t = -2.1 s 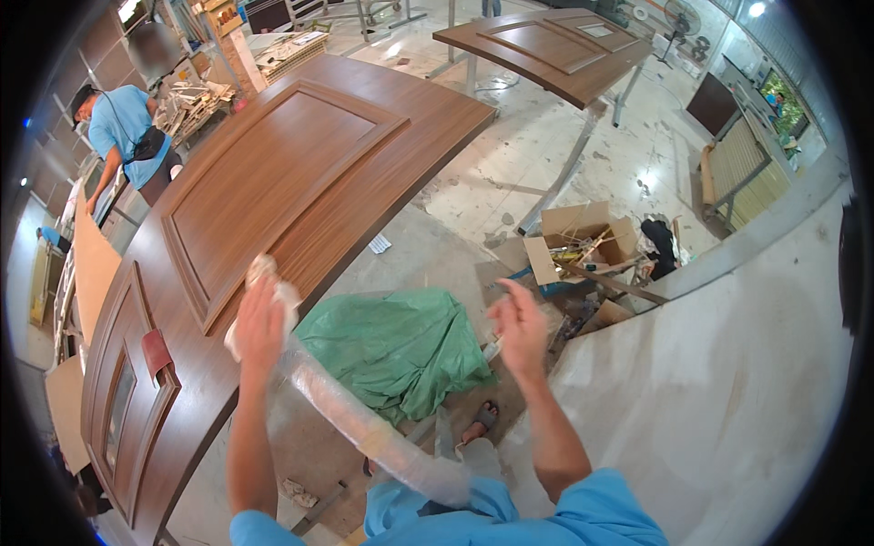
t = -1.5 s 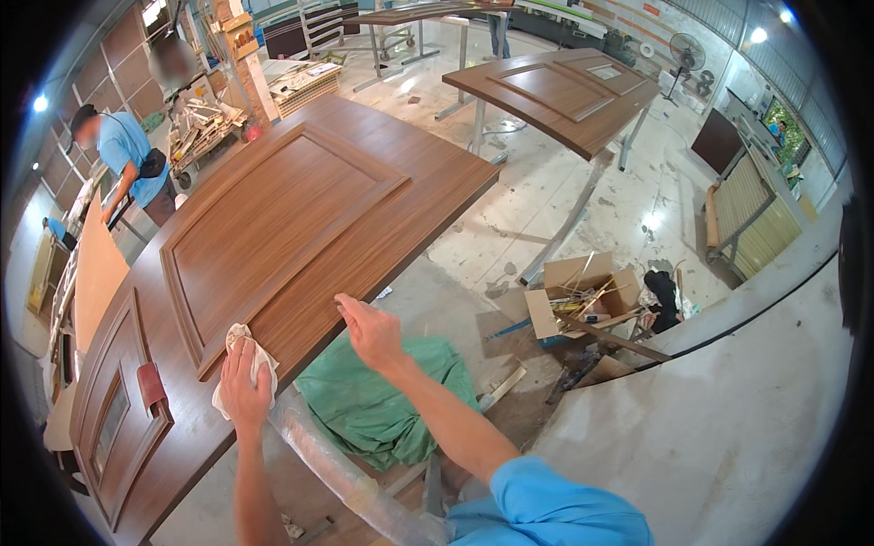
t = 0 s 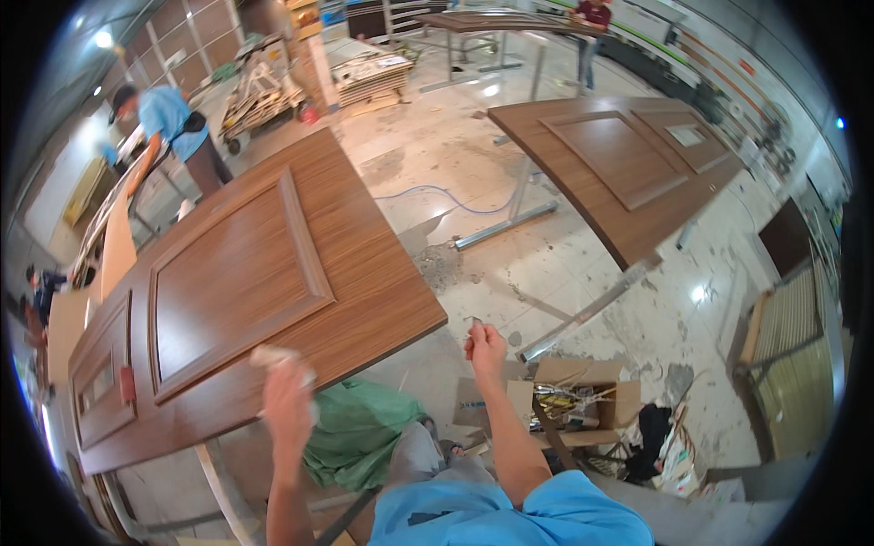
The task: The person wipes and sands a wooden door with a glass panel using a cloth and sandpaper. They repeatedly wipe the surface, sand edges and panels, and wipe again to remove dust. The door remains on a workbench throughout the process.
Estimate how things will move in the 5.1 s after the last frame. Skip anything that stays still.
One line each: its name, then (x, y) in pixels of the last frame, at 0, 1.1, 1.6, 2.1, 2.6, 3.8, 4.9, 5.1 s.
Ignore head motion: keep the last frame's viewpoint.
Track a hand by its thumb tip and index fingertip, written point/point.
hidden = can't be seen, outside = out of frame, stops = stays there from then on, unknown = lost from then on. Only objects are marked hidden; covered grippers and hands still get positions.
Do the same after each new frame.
cream wiping cloth: (284, 375) (320, 249) (312, 250) (313, 250) (313, 253) (313, 251) (313, 252) (312, 259)
small dark sandpaper scrap: (475, 322) hidden hidden hidden hidden hidden (337, 158) (326, 138)
left hand: (303, 391)/(299, 373) (320, 251)/(307, 237) (307, 243)/(290, 241) (309, 236)/(293, 234) (307, 235)/(293, 237) (305, 233)/(292, 237) (310, 263)/(293, 249) (308, 268)/(290, 256)
right hand: (475, 326)/(467, 335) (400, 254)/(391, 249) (366, 199)/(360, 196) (462, 338)/(451, 334) (427, 293)/(416, 290) (486, 381)/(471, 377) (342, 160)/(337, 155) (330, 139)/(326, 137)

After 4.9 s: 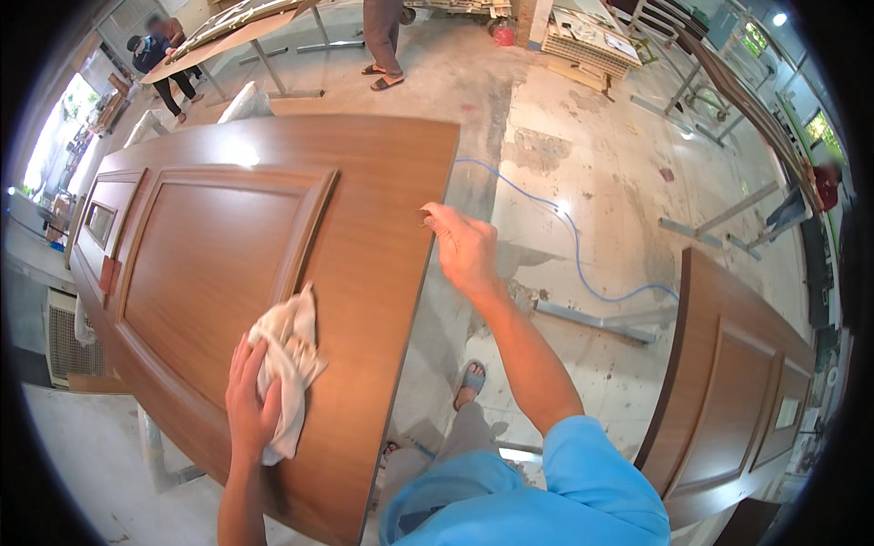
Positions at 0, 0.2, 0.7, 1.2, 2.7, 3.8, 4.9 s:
cream wiping cloth: (287, 366) (284, 368) (284, 359) (289, 342) (263, 508) (363, 512) (396, 512)
small dark sandpaper scrap: (426, 213) (447, 140) (447, 132) (448, 126) (403, 529) hidden hidden
left hand: (272, 384)/(262, 345) (269, 384)/(258, 345) (268, 372)/(258, 337) (270, 359)/(261, 326) (236, 502)/(232, 494) (332, 504)/(319, 491) (362, 508)/(366, 500)
right hand: (433, 221)/(429, 208) (452, 148)/(449, 138) (447, 171)/(440, 160) (459, 134)/(454, 123) (408, 527)/(402, 528) (316, 524)/(307, 525) (386, 544)/(381, 542)

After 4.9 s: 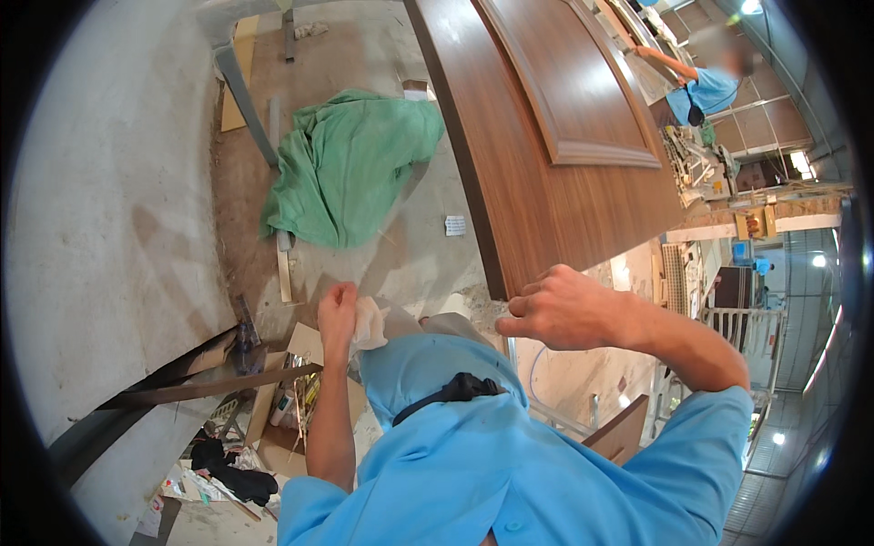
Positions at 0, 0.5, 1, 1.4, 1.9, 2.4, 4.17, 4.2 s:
cream wiping cloth: (366, 324) (381, 347) (467, 173) (443, 342) hidden hidden (505, 321) (506, 305)
red sandpaper sheet with white backing: (455, 225) (455, 225) (455, 225) (455, 225) (455, 225) (455, 223) (472, 366) (471, 370)
small dark sandpaper scrap: hidden hidden (509, 390) (484, 381) (469, 376) (423, 403) hidden hidden
left hand: (349, 285)/(350, 284) (388, 359)/(383, 348) (475, 220)/(486, 201) (458, 347)/(436, 342) (448, 258)/(437, 255) (459, 226)/(462, 227) (496, 325)/(510, 336) (467, 323)/(481, 333)
right hand: (526, 321)/(507, 317) (459, 114)/(456, 116) (514, 395)/(517, 392) (536, 396)/(526, 398) (470, 368)/(467, 366) (423, 394)/(417, 394) (474, 363)/(478, 356) (473, 366)/(478, 359)

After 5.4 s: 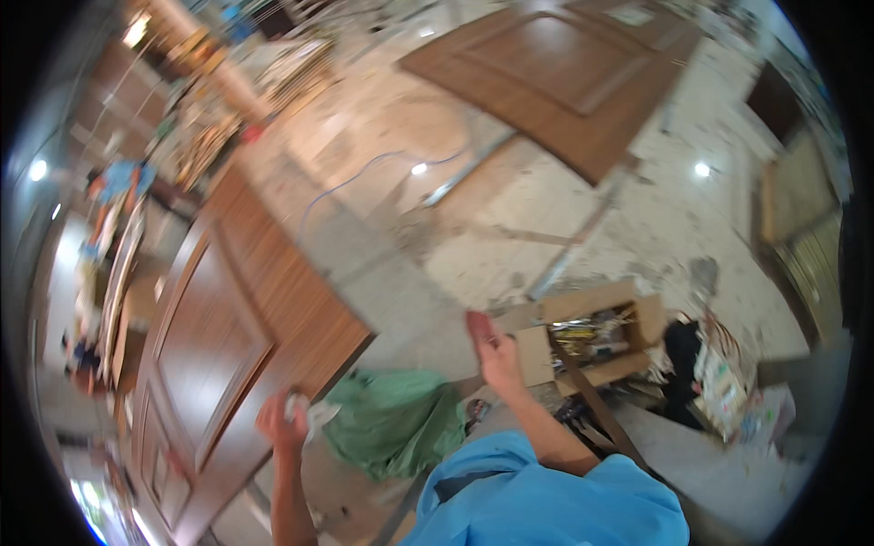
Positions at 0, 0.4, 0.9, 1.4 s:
red sandpaper sheet with white backing: (479, 336) (369, 332) (383, 341) (380, 337)
right hand: (477, 346)/(476, 322) (375, 365)/(359, 327) (364, 363)/(358, 330) (362, 356)/(353, 317)

